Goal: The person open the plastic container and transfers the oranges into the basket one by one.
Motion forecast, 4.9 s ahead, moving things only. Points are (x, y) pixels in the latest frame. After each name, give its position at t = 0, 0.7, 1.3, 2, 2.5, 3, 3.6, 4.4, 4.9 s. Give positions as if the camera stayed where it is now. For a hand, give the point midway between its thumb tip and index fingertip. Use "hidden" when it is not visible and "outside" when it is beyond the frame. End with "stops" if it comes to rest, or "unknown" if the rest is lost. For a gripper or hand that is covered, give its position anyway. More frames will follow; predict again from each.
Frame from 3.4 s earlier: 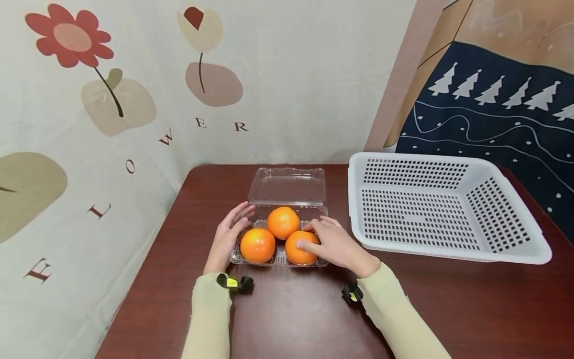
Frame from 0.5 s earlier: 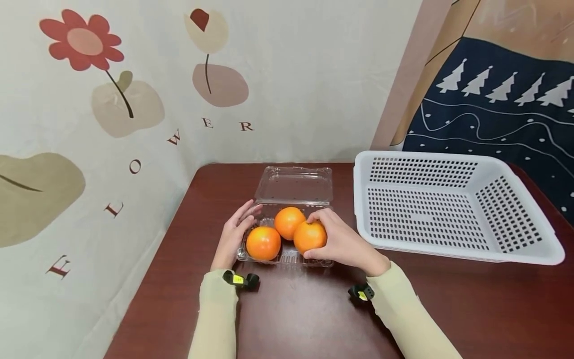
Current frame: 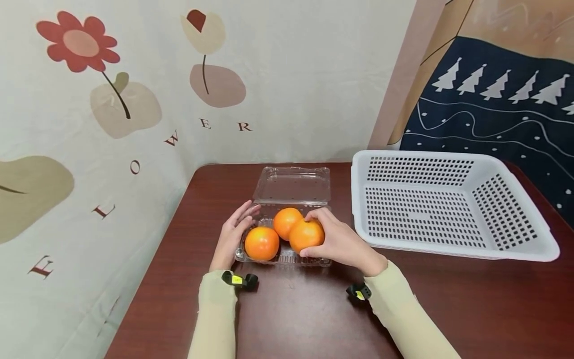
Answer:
round orange: (307, 236) (305, 237) (304, 236) (303, 236) (305, 234) (313, 226) (319, 220) (332, 211) (338, 208)
right hand: (295, 238) (294, 235) (294, 234) (292, 234) (294, 232) (303, 224) (310, 219) (324, 209) (330, 206)

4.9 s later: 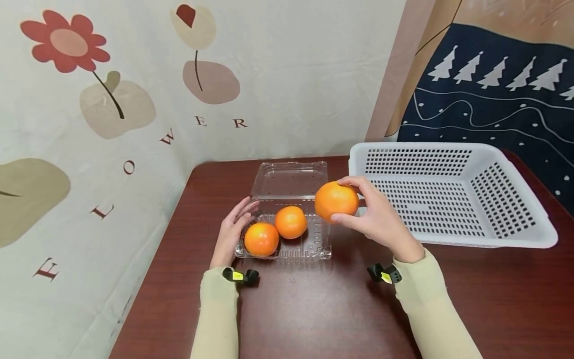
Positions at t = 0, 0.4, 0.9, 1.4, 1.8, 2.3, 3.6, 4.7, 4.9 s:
round orange: (336, 202) (342, 200) (354, 195) (361, 191) (368, 188) (370, 189) (383, 189) (388, 191) (388, 191)
right hand: (328, 201) (335, 197) (346, 191) (353, 187) (358, 185) (364, 185) (376, 187) (382, 188) (382, 186)

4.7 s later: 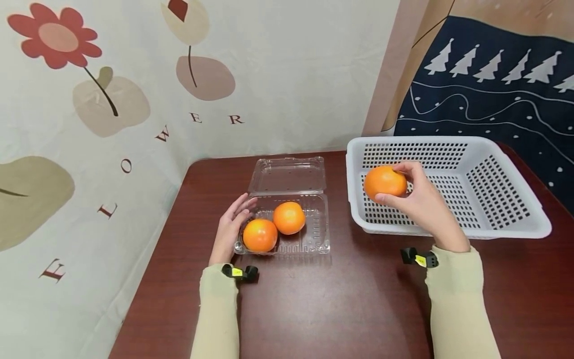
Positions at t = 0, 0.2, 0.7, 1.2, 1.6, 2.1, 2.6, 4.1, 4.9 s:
round orange: (386, 185) (386, 186) (388, 184) (391, 178) (388, 172) (394, 162) (404, 152) (429, 159) (429, 161)
right hand: (380, 182) (380, 181) (380, 180) (379, 176) (377, 172) (385, 161) (394, 150) (420, 150) (418, 153)

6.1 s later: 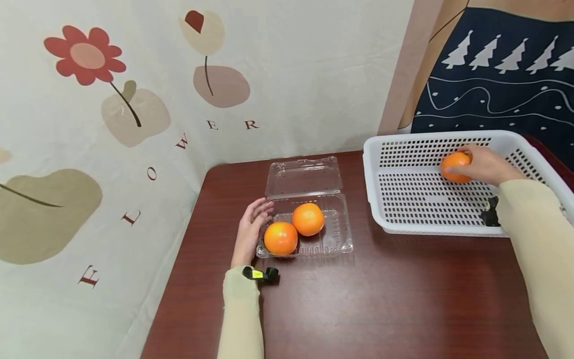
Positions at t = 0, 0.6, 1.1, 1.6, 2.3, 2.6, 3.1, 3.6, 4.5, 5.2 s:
right hand: (446, 158) (441, 165) (436, 172) (435, 170) (439, 166) (441, 159) (445, 156) (443, 154) (417, 146) (400, 156)

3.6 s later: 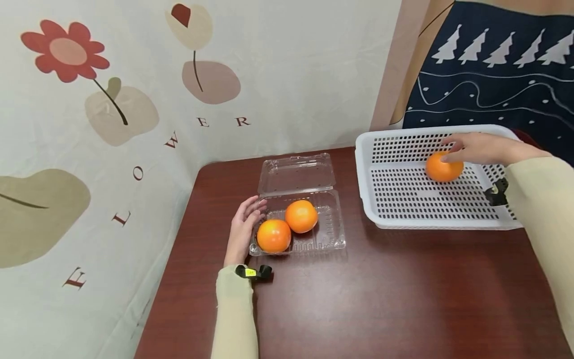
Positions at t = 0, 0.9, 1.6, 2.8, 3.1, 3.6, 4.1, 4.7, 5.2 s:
right hand: (434, 150) (408, 142) (391, 153) (362, 172) (346, 182) (325, 195) (320, 197) (318, 198) (306, 204)

